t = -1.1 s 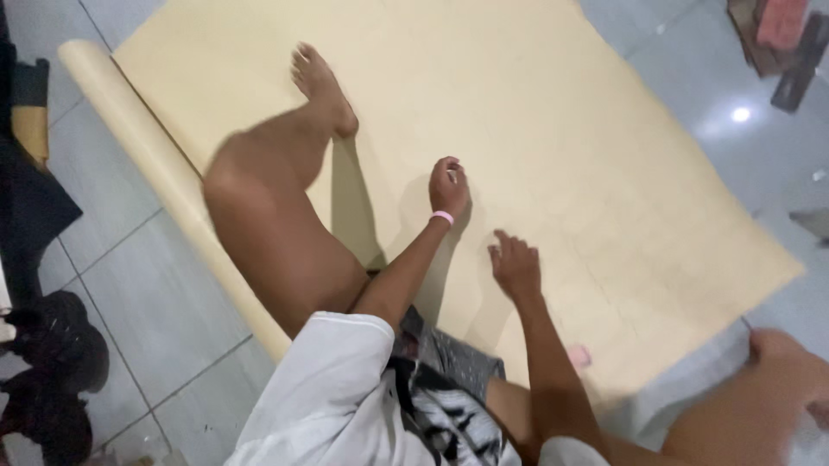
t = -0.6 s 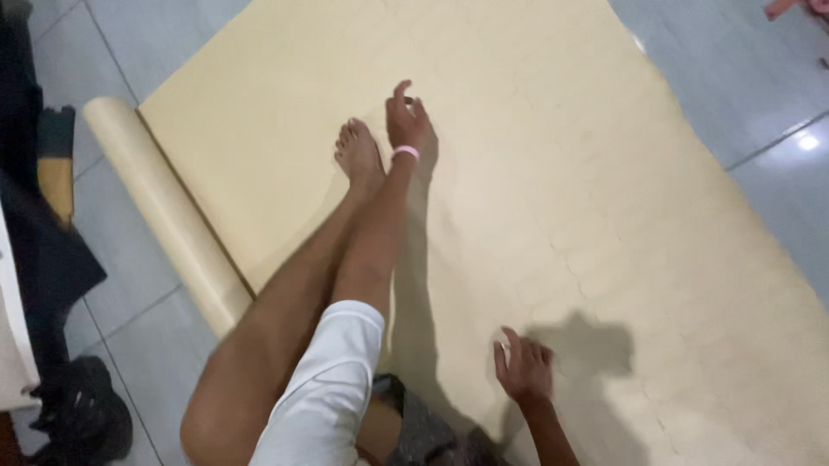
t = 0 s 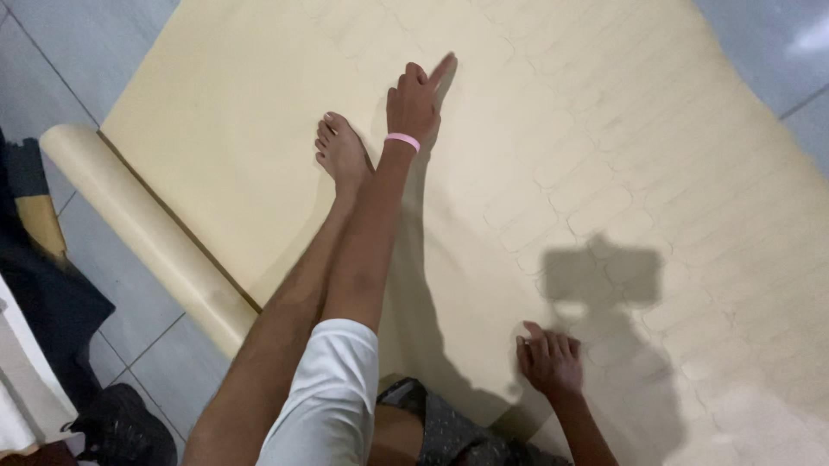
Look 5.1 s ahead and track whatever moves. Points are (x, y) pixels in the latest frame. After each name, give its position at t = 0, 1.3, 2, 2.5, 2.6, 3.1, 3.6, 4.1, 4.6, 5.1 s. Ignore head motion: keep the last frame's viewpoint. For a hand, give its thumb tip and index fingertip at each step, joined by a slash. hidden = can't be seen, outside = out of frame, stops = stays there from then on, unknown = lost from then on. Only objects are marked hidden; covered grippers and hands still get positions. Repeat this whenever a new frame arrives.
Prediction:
small marking pen: hidden hidden hidden hidden hidden hidden hidden (638, 406) (639, 402) (637, 389)
left hand: (422, 101)/(448, 51) (511, 213)/(552, 197) (574, 276)/(616, 273) (616, 316)/(661, 312) (629, 332)/(679, 331) (645, 354)/(686, 351) (640, 360)/(695, 360) (629, 405)/(658, 399) (632, 404)/(656, 390) (631, 405)/(649, 380)
right hand: (521, 340)/(529, 325) (504, 324)/(511, 308) (493, 316)/(501, 303) (502, 325)/(511, 301) (506, 330)/(513, 311) (672, 410)/(695, 399) (717, 433)/(764, 434) (633, 401)/(663, 378) (628, 401)/(660, 380) (623, 388)/(660, 364)

